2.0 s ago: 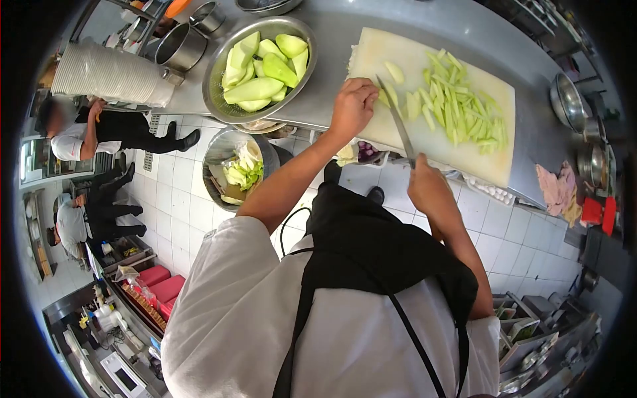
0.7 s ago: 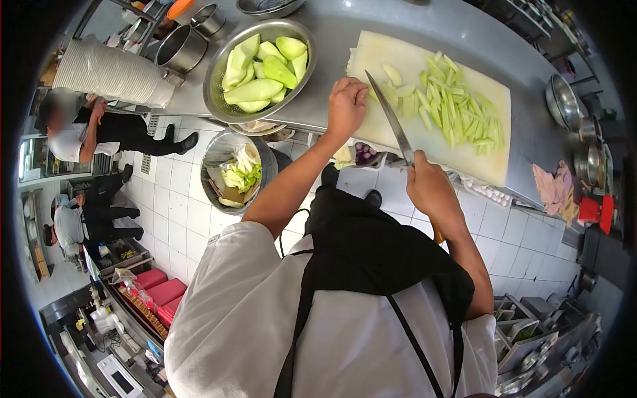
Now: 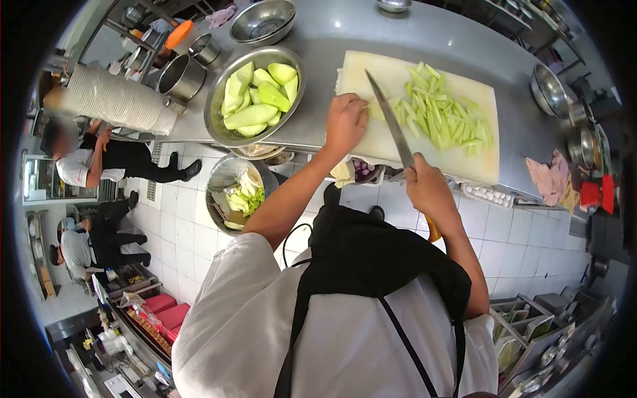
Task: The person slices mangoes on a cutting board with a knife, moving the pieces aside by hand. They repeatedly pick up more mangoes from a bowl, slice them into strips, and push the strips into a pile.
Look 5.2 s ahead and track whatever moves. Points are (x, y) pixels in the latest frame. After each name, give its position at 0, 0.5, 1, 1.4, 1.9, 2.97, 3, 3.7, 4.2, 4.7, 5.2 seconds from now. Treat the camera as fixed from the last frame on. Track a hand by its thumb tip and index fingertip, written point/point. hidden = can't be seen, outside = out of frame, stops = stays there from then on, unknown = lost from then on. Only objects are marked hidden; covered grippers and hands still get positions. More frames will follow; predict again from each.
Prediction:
knife with orange handle: (403, 149) (445, 182) (430, 185) (420, 184) (421, 163) (426, 177) (426, 177) (421, 185) (420, 182) (424, 179) (418, 172)
small bunch of mango slices: (373, 107) (381, 99) (373, 103) (373, 103) (373, 103) (371, 99) (371, 99) (368, 103) (373, 100) (386, 107) (377, 107)
left hand: (364, 112)/(365, 104) (383, 120)/(384, 112) (400, 144)/(401, 134) (395, 131)/(398, 128) (395, 131)/(397, 127) (397, 113)/(393, 108) (398, 117)/(393, 111) (396, 129)/(396, 127) (381, 90)/(378, 83) (391, 107)/(390, 99) (391, 110)/(390, 107)
right hand: (409, 171)/(414, 167) (444, 201)/(448, 200) (431, 202)/(435, 198) (423, 202)/(427, 195) (423, 179)/(427, 173) (428, 192)/(430, 190) (428, 192)/(431, 189) (423, 206)/(428, 198) (424, 203)/(428, 197) (425, 197)/(429, 193) (421, 193)/(424, 188)

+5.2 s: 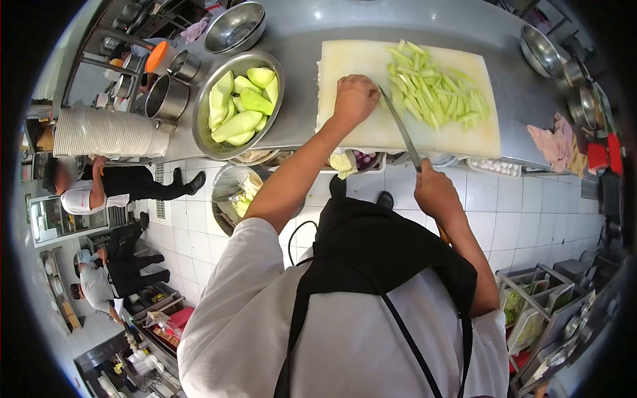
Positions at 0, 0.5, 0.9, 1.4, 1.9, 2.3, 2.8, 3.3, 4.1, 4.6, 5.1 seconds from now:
knife with orange handle: (414, 156) (406, 151) (411, 152) (411, 152) (405, 156) (406, 156) (410, 142) (415, 153) (411, 158) (406, 140) (411, 155)
small bunch of mango slices: (362, 95) (353, 101) (359, 103) (362, 99) (358, 95) (360, 95) (356, 101) (354, 107) hidden hidden (356, 110)
left hand: (377, 95)/(375, 92) (351, 107)/(351, 93) (364, 110)/(367, 99) (361, 108)/(359, 103) (368, 115)/(369, 109) (367, 103)/(367, 100) (343, 95)/(341, 87) (358, 96)/(357, 83) (371, 96)/(368, 91) (371, 93)/(370, 85) (347, 110)/(351, 102)
right hand: (420, 177)/(423, 171) (411, 168)/(416, 165) (417, 170)/(421, 162) (416, 170)/(418, 166) (408, 173)/(412, 168) (411, 169)/(416, 166) (416, 157)/(420, 152) (420, 169)/(424, 162) (416, 176)/(420, 166) (411, 155)/(413, 148) (416, 172)/(421, 166)

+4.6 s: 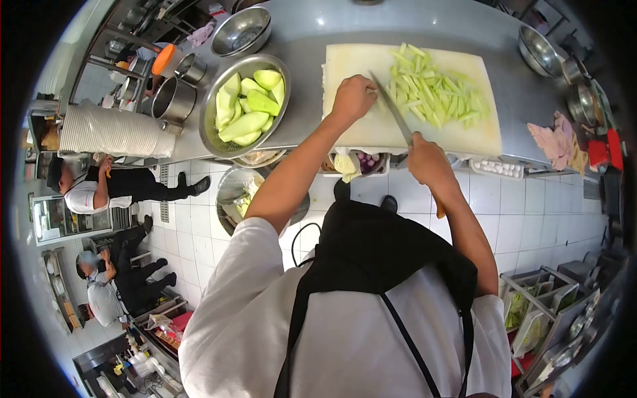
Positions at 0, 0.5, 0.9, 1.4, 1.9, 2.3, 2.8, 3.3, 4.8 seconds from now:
knife with orange handle: (409, 138) (414, 153) (413, 156) (411, 159) (405, 156) (415, 152) (412, 160) (412, 163) (463, 141)
small bunch of mango slices: hidden (359, 110) (363, 106) (352, 105) (341, 104) (359, 106) (358, 106) (357, 103) hidden
left hand: (375, 94)/(373, 86) (351, 111)/(355, 103) (358, 103)/(358, 97) (367, 106)/(365, 102) (331, 104)/(328, 95) (361, 112)/(358, 102) (367, 117)/(363, 111) (369, 112)/(367, 109) (437, 101)/(429, 91)
right hand: (414, 153)/(416, 146) (419, 169)/(424, 164) (420, 174)/(424, 164) (416, 174)/(421, 167) (412, 172)/(417, 166) (422, 167)/(427, 163) (418, 178)/(421, 173) (420, 181)/(423, 176) (464, 164)/(475, 150)

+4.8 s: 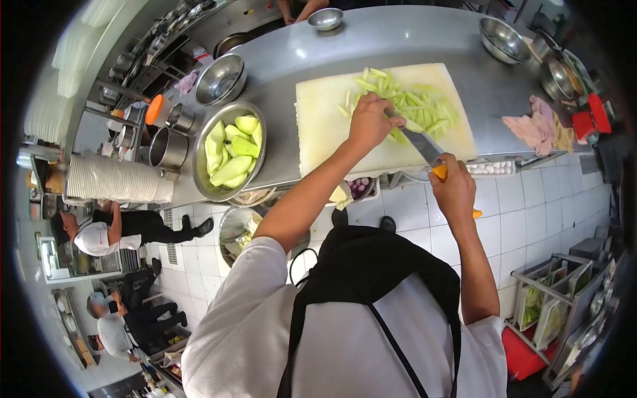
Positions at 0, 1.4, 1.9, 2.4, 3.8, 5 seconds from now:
knife with orange handle: (429, 152) (353, 153) (338, 156) (336, 154) (436, 143) (464, 144)
pile of mango strips: (408, 104) (391, 108) (391, 108) (391, 108) (399, 108) (402, 106)
left hand: (399, 120)/(389, 112) (257, 163)/(248, 151) (249, 137)/(252, 115) (234, 130)/(232, 116) (389, 109)/(354, 91) (418, 105)/(419, 93)
right hand: (434, 174)/(443, 158) (359, 173)/(368, 158) (340, 179)/(352, 166) (336, 176)/(348, 164) (437, 159)/(441, 153) (463, 165)/(461, 157)

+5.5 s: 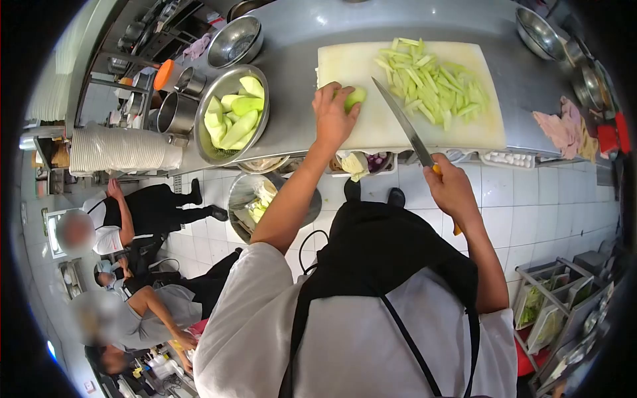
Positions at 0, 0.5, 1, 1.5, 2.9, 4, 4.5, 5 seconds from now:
knife with orange handle: (421, 151) (421, 151) (421, 156) (420, 158) (412, 149) (414, 147) (413, 157) (410, 144)
peeled green mango piece: (350, 98) (368, 104) (367, 103) (367, 103) (364, 99) (357, 99) stops
left hand: (358, 107)/(352, 90) (371, 118)/(368, 103) (373, 113)/(372, 99) (367, 113)/(370, 100) (365, 112)/(367, 100) (363, 107)/(363, 98) (362, 105)/(362, 98) (354, 101)/(354, 95)
right hand: (427, 170)/(432, 160) (431, 180)/(435, 172) (434, 185)/(437, 178) (434, 185)/(436, 176) (426, 175)/(426, 167) (422, 167)/(425, 162) (424, 180)/(426, 175) (420, 167)/(422, 161)

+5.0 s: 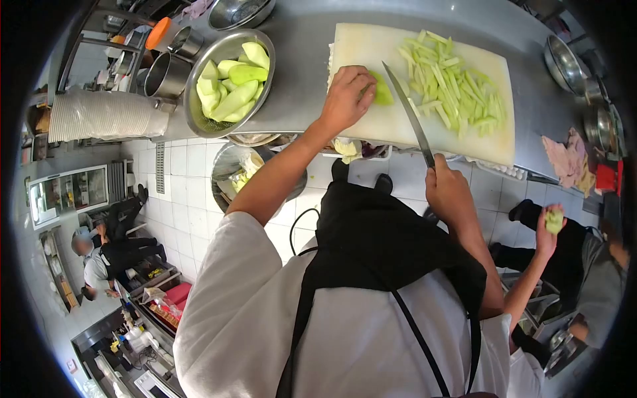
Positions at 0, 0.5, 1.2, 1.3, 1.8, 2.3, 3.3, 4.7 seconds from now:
knife with orange handle: (425, 147) (414, 143) (417, 147) (414, 143) (415, 143) (405, 130) (415, 131) (405, 135)
left hand: (372, 89)/(373, 82) (373, 89)/(373, 83) (371, 89)/(371, 83) (371, 89)/(371, 83) (370, 89)/(371, 82) (370, 87)/(372, 82) (366, 87)/(367, 81) (359, 83)/(361, 80)
right hand: (432, 174)/(434, 167) (420, 169)/(424, 158) (423, 172)/(428, 164) (419, 168)/(424, 161) (423, 168)/(428, 162) (412, 152)/(416, 147) (419, 151)/(424, 149) (413, 155)/(419, 153)

